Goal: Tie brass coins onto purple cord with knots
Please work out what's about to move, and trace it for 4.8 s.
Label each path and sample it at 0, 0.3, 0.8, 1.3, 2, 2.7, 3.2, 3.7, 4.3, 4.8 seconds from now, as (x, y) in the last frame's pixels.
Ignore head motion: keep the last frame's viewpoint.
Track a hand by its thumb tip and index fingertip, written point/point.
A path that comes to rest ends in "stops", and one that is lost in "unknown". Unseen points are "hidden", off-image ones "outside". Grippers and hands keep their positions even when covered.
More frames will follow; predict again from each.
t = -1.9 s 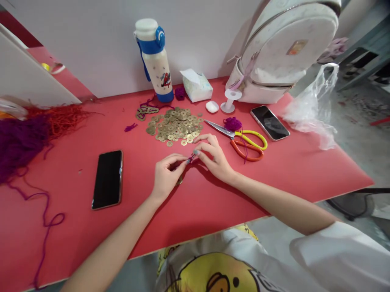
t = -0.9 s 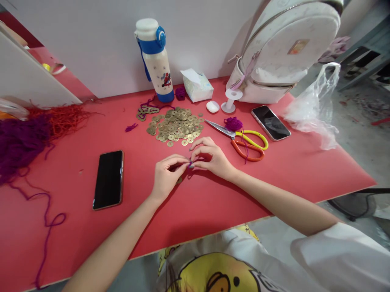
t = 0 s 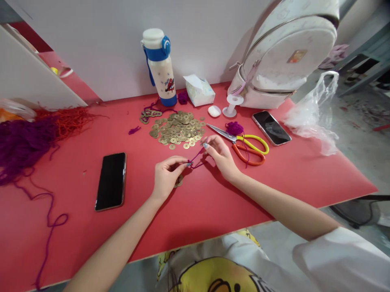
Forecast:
right hand: (205, 143)/(208, 145) (193, 158)/(193, 160) (190, 169)/(189, 171) (192, 166)/(185, 159) (191, 166)/(191, 164) (198, 155)/(200, 160) (204, 152)/(204, 157) (202, 157)/(200, 161) (188, 171)/(185, 164) (192, 168)/(190, 173)

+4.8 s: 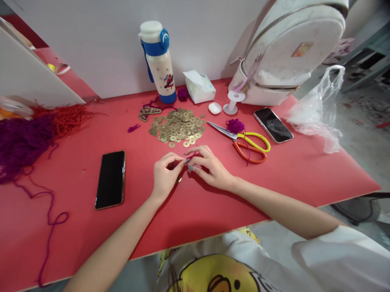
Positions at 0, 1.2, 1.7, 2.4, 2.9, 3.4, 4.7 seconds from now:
purple cord with brass coins: (187, 162) (192, 167) (192, 169) (185, 161) (187, 163) (191, 161) (191, 164)
left hand: (186, 160)/(187, 163) (191, 164)/(192, 168) (196, 167)/(195, 170) (186, 159)/(185, 161) (187, 161)/(189, 163) (190, 163)/(193, 163) (190, 163)/(192, 166)
right hand: (192, 167)/(190, 171) (196, 158)/(194, 164) (190, 163)/(193, 168) (185, 173)/(183, 169) (191, 166)/(189, 169) (198, 155)/(196, 159) (191, 163)/(193, 162)

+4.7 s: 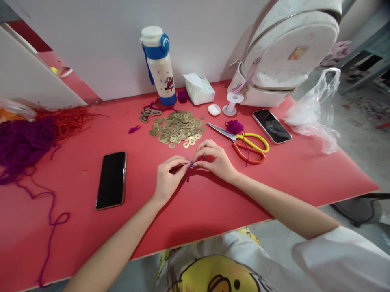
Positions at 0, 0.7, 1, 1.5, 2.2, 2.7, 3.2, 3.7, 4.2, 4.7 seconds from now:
left hand: (189, 164)/(192, 167) (189, 162)/(192, 162) (188, 164)/(190, 164) (187, 163)/(187, 162) (191, 163)/(189, 164) (191, 164)/(184, 165) (192, 165)/(186, 167) (192, 166)/(187, 170) (187, 161)/(186, 162) (186, 162)/(185, 164)
right hand: (191, 164)/(193, 163) (193, 160)/(193, 161) (200, 149)/(200, 152) (189, 166)/(192, 168) (192, 164)/(193, 166) (194, 160)/(194, 163) (194, 158)/(196, 162) (201, 152)/(203, 156) (195, 154)/(198, 155) (188, 171)/(187, 171)

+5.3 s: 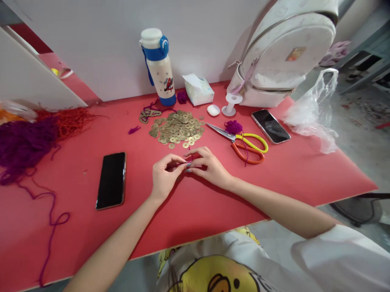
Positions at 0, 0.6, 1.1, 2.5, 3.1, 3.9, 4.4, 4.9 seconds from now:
purple cord with brass coins: (187, 165) (190, 169) (187, 166) (179, 159) (192, 170) (191, 170) (181, 162) (186, 164)
left hand: (187, 163)/(184, 163) (192, 168)/(183, 161) (185, 162)/(186, 162) (179, 154)/(181, 157) (191, 170)/(191, 174) (193, 168)/(192, 171) (182, 157)/(180, 160) (185, 162)/(187, 166)
right hand: (187, 169)/(186, 171) (192, 162)/(191, 165) (189, 168)/(190, 172) (196, 162)/(193, 166) (192, 162)/(192, 166) (192, 161)/(194, 169) (189, 166)/(185, 164) (185, 172)/(185, 176)

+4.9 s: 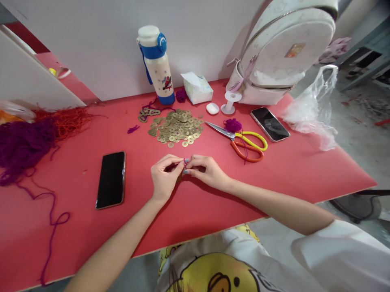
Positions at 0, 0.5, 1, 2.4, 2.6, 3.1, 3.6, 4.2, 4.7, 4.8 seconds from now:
right hand: (184, 171)/(184, 174) (195, 158)/(193, 164) (195, 157)/(193, 161) (191, 159)/(191, 159) (191, 161)/(191, 160) (193, 156)/(194, 157) (194, 154)/(194, 153) (195, 152)/(196, 146) (189, 168)/(188, 162) (189, 169)/(189, 167)

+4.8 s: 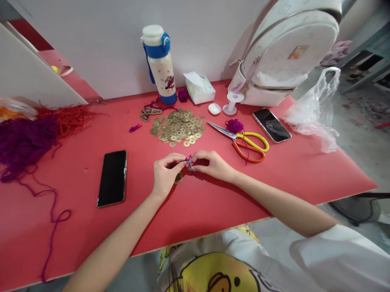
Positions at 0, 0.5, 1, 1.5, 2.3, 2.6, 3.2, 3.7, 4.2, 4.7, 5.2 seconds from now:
purple cord with brass coins: (187, 161) (189, 163) (188, 163) (187, 163) (187, 163) (187, 162) (188, 164) (191, 168) (181, 161) (187, 161) (190, 159)
left hand: (188, 161)/(187, 161) (192, 162)/(189, 163) (190, 161)/(184, 165) (187, 162)/(189, 157) (188, 159)/(189, 163) (187, 159)/(188, 164) (185, 159)/(187, 163) (193, 163)/(191, 167) (182, 156)/(182, 157) (185, 159)/(187, 159) (188, 160)/(190, 159)
right hand: (190, 168)/(191, 166) (190, 165)/(194, 166) (197, 157)/(203, 169) (203, 154)/(206, 167) (190, 164)/(191, 161) (191, 163)/(190, 166) (190, 166)/(190, 170) (194, 157)/(196, 165) (189, 167)/(184, 163) (184, 174)/(185, 177) (198, 155)/(195, 160)

